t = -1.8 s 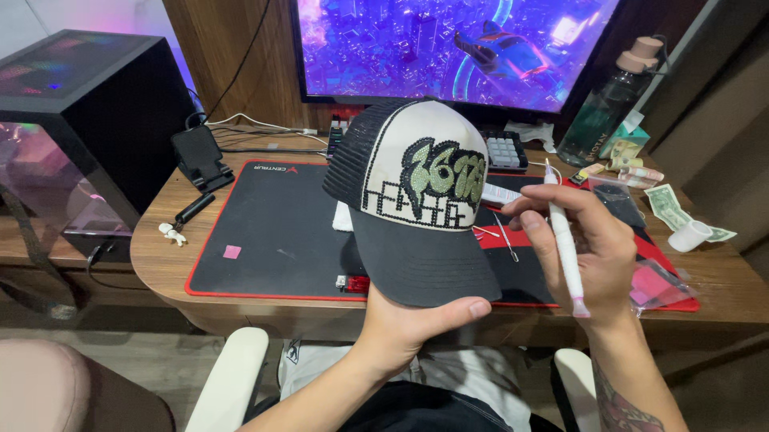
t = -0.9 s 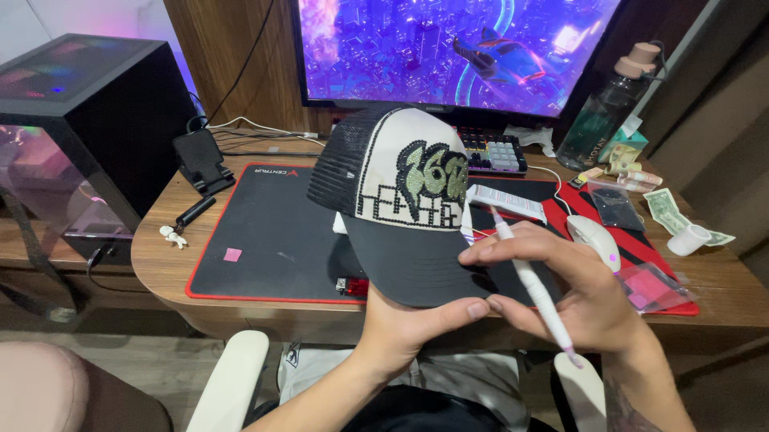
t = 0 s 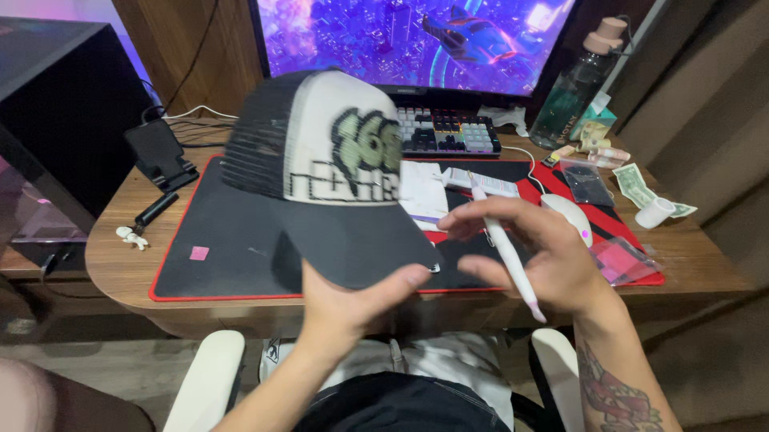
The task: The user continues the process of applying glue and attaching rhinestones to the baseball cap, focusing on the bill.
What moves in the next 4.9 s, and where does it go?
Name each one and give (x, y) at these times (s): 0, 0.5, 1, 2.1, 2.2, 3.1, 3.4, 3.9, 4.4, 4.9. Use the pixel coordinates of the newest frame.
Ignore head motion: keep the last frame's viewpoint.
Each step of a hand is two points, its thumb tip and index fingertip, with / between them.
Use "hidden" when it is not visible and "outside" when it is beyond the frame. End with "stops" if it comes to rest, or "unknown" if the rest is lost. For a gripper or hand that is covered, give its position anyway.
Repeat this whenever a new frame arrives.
black and white rhinestone baseball cap: (327, 178) (270, 164) (291, 181) (332, 190) (334, 191) (347, 196) (349, 198) (351, 200) stops
white and pink rhinestone picker pen: (506, 252) (488, 240) (514, 241) stops
left hand: (420, 272)/(386, 227) (286, 253)/(254, 184) (397, 281)/(369, 250) (409, 305)/(387, 251) (409, 306)/(388, 249) (419, 311)/(402, 251) (420, 312)/(402, 248) (421, 310)/(392, 235) stops
right hand: (462, 265)/(457, 218) (499, 234)/(493, 221) (526, 236)/(505, 235) (514, 230)/(503, 235) stops

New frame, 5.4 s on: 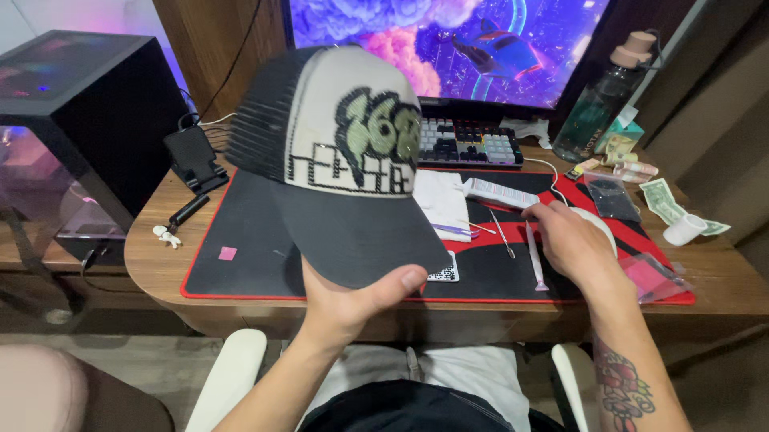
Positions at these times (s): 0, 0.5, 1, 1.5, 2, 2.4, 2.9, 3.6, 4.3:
black and white rhinestone baseball cap: (336, 166) (352, 141) (367, 166) (361, 169) (363, 184) (385, 197) (411, 215) (469, 241) (484, 252)
B-7000 glue tube: (501, 194) (501, 194) (501, 194) (501, 194) (501, 194) (483, 175) (604, 146) (737, 212) (685, 255)
left hand: (423, 285)/(369, 211) (453, 265)/(404, 193) (470, 295)/(434, 237) (324, 227)/(322, 173) (412, 273)/(388, 217) (469, 332)/(448, 328) (475, 350)/(456, 230) (496, 403)/(500, 243) (500, 400)/(524, 276)
right hand: (544, 228)/(526, 219) (540, 227)/(530, 218) (534, 232)/(529, 221) (532, 227)/(537, 225) (502, 199)/(496, 179) (492, 190)/(481, 156) (624, 151)/(636, 103) (715, 228)/(603, 201) (554, 260)/(570, 235)

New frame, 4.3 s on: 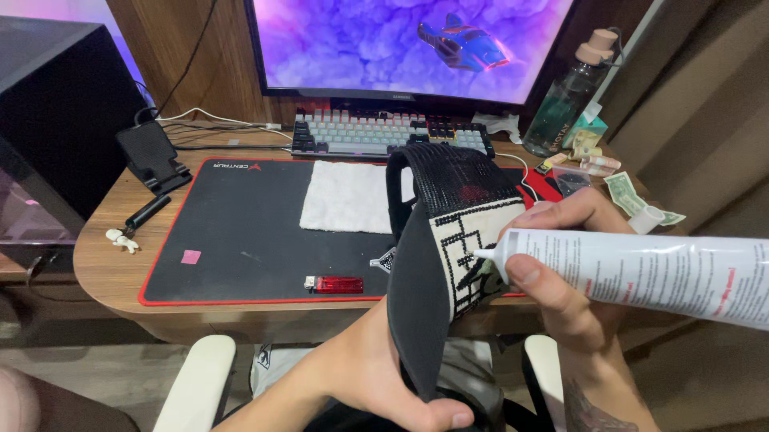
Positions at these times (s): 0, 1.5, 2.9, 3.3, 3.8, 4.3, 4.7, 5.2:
left hand: (466, 406)/(490, 277) (472, 410)/(484, 246) stops
right hand: (519, 261)/(534, 234) (503, 257)/(520, 231) (505, 263)/(520, 240) (507, 267)/(518, 240) (506, 263)/(522, 239) (502, 259)/(520, 229) (504, 262)/(519, 236) (505, 265)/(517, 238)

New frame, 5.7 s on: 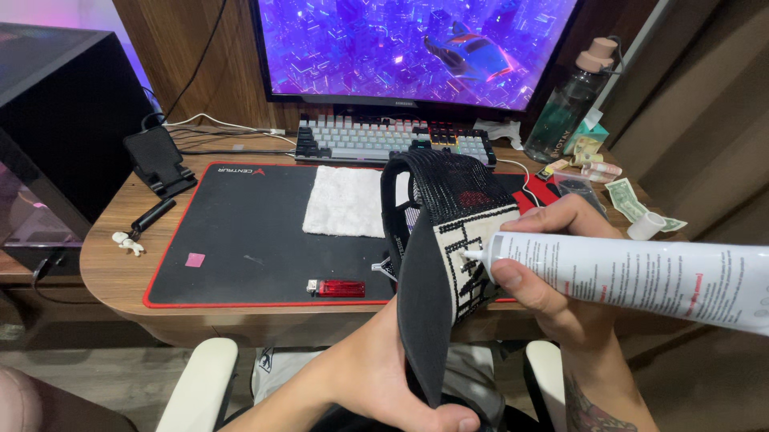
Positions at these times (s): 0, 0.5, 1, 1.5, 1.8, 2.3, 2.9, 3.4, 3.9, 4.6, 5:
black and white rhinestone baseball cap: (448, 260) (449, 261) (450, 261) (443, 248) (298, 174) (247, 165) (253, 164) (310, 175) (419, 241) (423, 248) (424, 247)
B-7000 glue tube: (631, 275) (631, 275) (633, 276) (649, 224) (581, 177) (499, 192) (458, 190) (447, 192) hidden hidden hidden
cotton swab: hidden hidden hidden hidden (457, 228) (457, 228) (457, 228) (466, 233) (489, 245) (463, 254) (464, 259)
left hand: (476, 413)/(483, 247) (476, 415)/(485, 249) (473, 414)/(482, 248) (449, 368)/(456, 264) (338, 221)/(309, 159) (266, 188)/(242, 134) (279, 196)/(255, 135) (390, 280)/(359, 188) (482, 418)/(467, 221) outside/(462, 232) outside/(457, 238)
right hand: (503, 263)/(518, 234) (507, 271)/(519, 244) (506, 268)/(518, 240) (591, 210)/(565, 196) (531, 150)/(519, 152) (502, 172)/(516, 139) (447, 192)/(446, 178) (454, 210)/(457, 209) (511, 250)/(522, 235) (483, 253)/(486, 248) (486, 257)/(488, 252)

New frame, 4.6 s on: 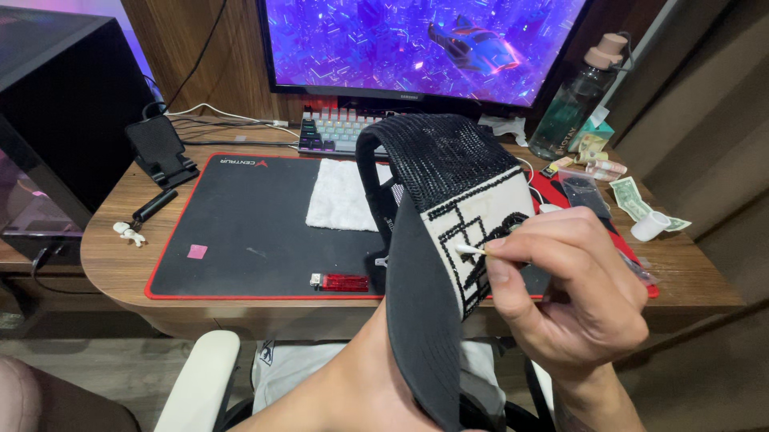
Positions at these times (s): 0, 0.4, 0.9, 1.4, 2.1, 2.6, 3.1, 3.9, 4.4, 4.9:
black and white rhinestone baseball cap: (441, 244) (441, 243) (444, 245) (444, 246) (445, 249) (440, 249) (440, 264) (443, 260) (395, 204) (246, 135)
cotton swab: (478, 251) (479, 255) (479, 248) (478, 247) (479, 247) (475, 247) (498, 239) (471, 243) (565, 150) (459, 219)
left hand: outside/(479, 228) outside/(473, 235) outside/(474, 231) outside/(478, 230) outside/(482, 228) (488, 429)/(477, 229) (449, 414)/(481, 235) (475, 425)/(465, 231) (446, 330)/(424, 206) (331, 210)/(281, 132)
right hand: (498, 250)/(501, 245) (502, 254)/(504, 249) (497, 247)/(502, 244) (497, 246)/(501, 241) (498, 243)/(504, 242) (494, 243)/(499, 244) (515, 236)/(520, 237) (484, 242)/(491, 240) (556, 149)/(556, 145) (448, 211)/(449, 206)

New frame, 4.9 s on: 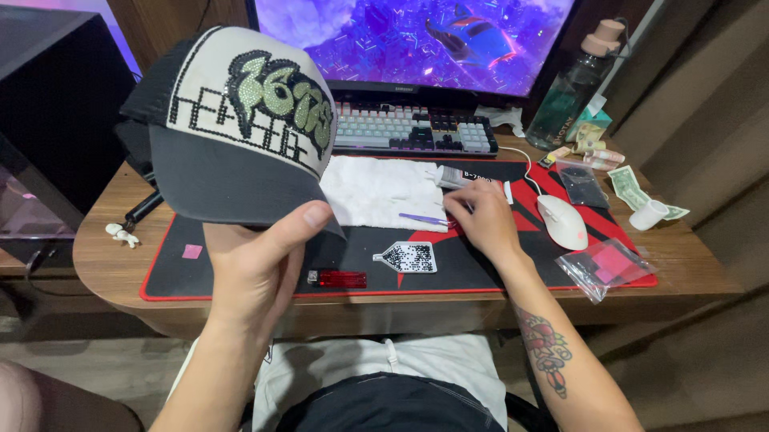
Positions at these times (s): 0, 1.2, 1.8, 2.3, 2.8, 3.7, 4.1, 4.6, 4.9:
black and white rhinestone baseball cap: (234, 130) (235, 139) (251, 141) (257, 143) (286, 152) (300, 160) (383, 196) (418, 229) (419, 230)
white and pink rhinestone picker pen: (510, 254) (510, 254) (507, 243) (530, 163) (443, 218) (447, 215) (653, 160) (653, 271) (648, 280)
left hand: (325, 206)/(271, 126) (294, 198)/(245, 120) (307, 203)/(263, 122) (306, 210)/(267, 133) (311, 218)/(276, 135) (329, 235)/(306, 150) (441, 322)/(405, 227) (508, 396)/(459, 224) (510, 399)/(455, 226)
right hand: (446, 204)/(447, 199) (459, 218)/(458, 212) (503, 231)/(507, 222) (508, 163)/(503, 148) (419, 233)/(420, 232) (423, 231)/(425, 233) (539, 177)/(529, 184) (496, 243)/(495, 240) (498, 249)/(497, 246)

